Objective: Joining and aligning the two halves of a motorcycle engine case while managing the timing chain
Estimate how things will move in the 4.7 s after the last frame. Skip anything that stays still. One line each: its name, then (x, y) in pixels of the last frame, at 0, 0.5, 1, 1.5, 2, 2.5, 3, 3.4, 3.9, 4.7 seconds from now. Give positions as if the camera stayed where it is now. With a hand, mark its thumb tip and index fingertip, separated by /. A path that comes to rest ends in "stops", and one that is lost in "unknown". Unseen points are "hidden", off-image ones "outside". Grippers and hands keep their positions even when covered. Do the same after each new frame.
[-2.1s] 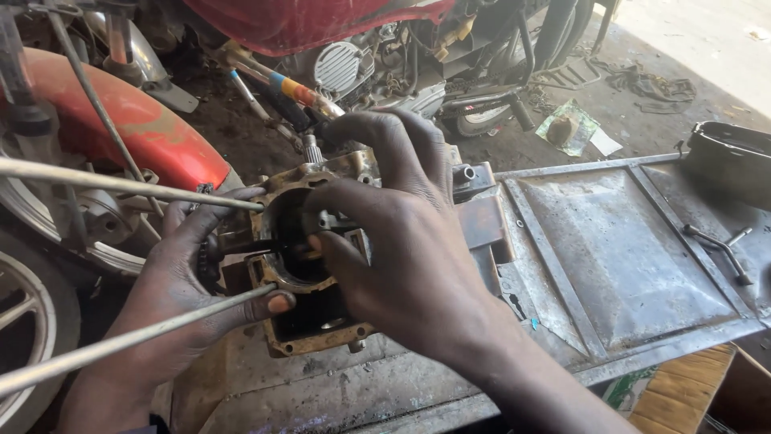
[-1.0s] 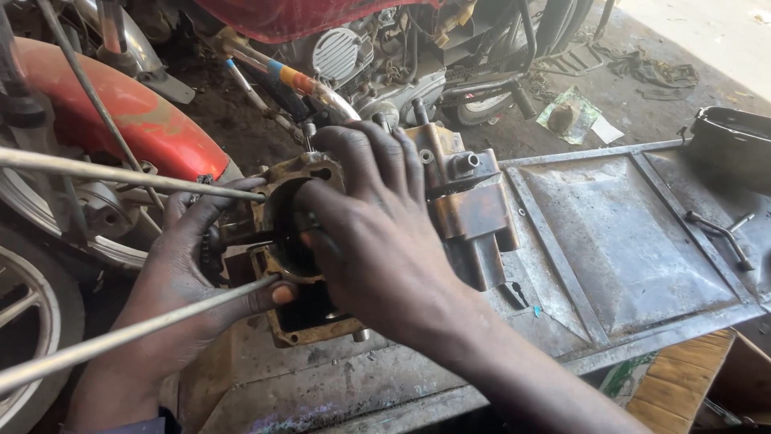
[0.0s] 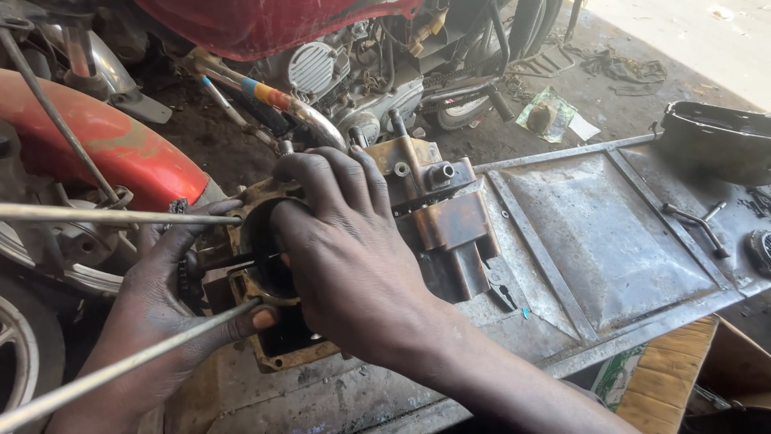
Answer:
dark timing chain: (187, 256) (179, 270) (178, 266) (180, 264) (177, 267) (184, 266) (180, 266) stops
steel connecting rod: (282, 232) (284, 231) (307, 230) (289, 238) (254, 244) (286, 230) (298, 234) (251, 243) (292, 237) (293, 236)
right hand: (279, 280)/(275, 232) (288, 246)/(283, 224) (303, 254)/(306, 232) (286, 252)/(282, 238) (257, 263)/(254, 240) (278, 255)/(277, 233) (297, 254)/(291, 241) (259, 267)/(253, 235) (299, 254)/(296, 244) (305, 245)/(302, 240)

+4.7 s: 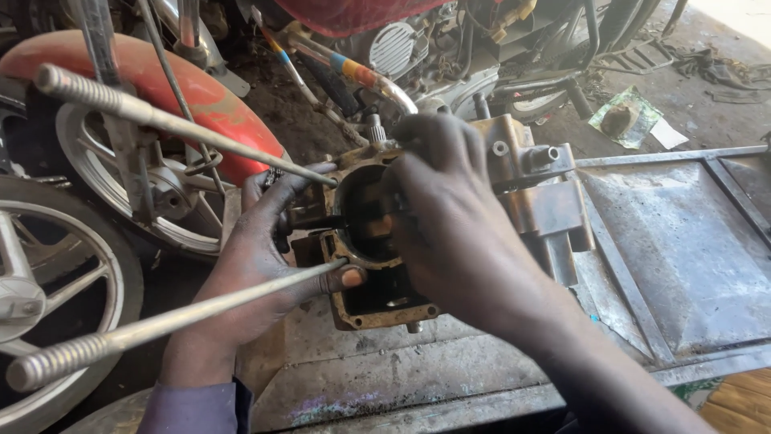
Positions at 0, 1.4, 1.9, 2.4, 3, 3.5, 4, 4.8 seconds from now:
steel connecting rod: (392, 205) hidden hidden hidden (374, 197) (381, 200) (403, 195) (408, 196)
right hand: (400, 216)/(401, 210) (328, 225)/(358, 212) (406, 165)/(407, 223) (353, 208)/(347, 218) (365, 208)/(365, 199) (366, 241)/(372, 192) (394, 220)/(389, 185) (407, 206)/(405, 185)

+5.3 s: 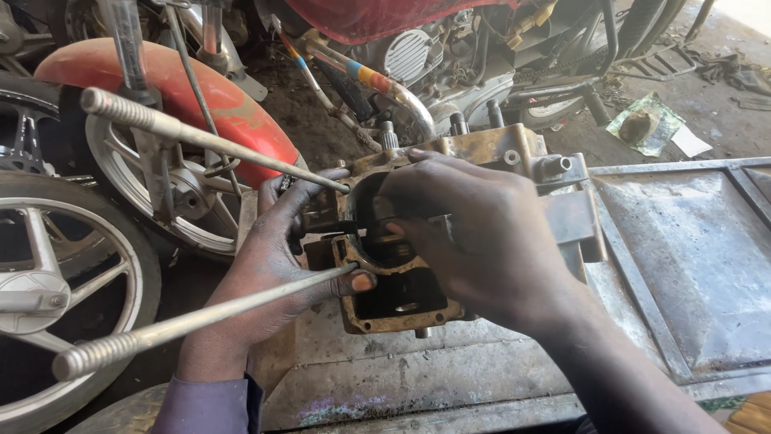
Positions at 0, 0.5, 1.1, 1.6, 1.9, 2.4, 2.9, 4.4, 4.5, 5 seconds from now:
dark timing chain: (293, 215) (287, 210) (293, 214) (291, 214) (288, 213) (291, 211) (289, 214) (291, 219) (289, 219) (323, 207)
steel connecting rod: (385, 210) (382, 212) (378, 215) (344, 218) (393, 211) (373, 214) (347, 217) (369, 224) stops
left hand: (373, 280)/(344, 173) (373, 279)/(343, 175) (374, 280)/(340, 171) (370, 279)/(334, 172) (372, 282)/(338, 174) (374, 279)/(343, 174) (376, 271)/(352, 176) (378, 283)/(341, 176) (380, 282)/(343, 175) (363, 206)/(359, 183)
right hand: (390, 220)/(382, 200) (367, 232)/(361, 213) (376, 233)/(376, 214) (354, 242)/(352, 208) (390, 232)/(392, 211) (380, 204)/(414, 236) (386, 231)/(357, 221) (567, 181)/(577, 130) (594, 173)/(589, 114) (606, 177)/(537, 156)

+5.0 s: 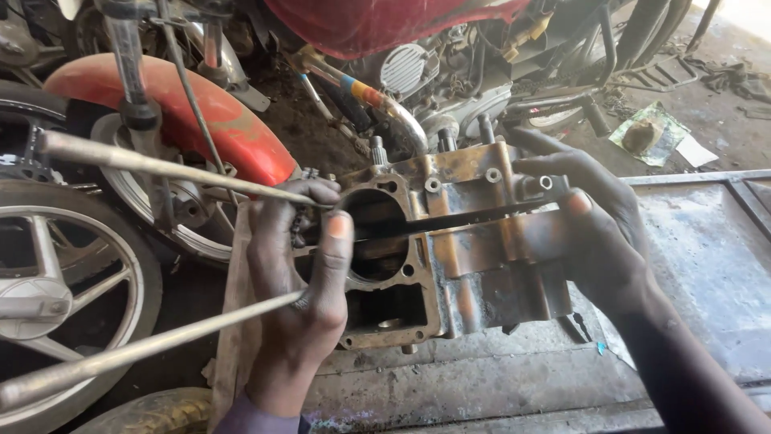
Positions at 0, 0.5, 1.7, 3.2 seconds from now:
metal engine crankcase with long studs: (440, 244) (441, 248) (440, 251) (408, 249)
left hand: (338, 222)/(336, 198) (342, 225)/(337, 198) (351, 235)/(337, 222) (259, 181)/(278, 233)
right hand: (578, 196)/(518, 171) (564, 200)/(519, 174) (573, 231)/(532, 176) (534, 187)/(486, 159)

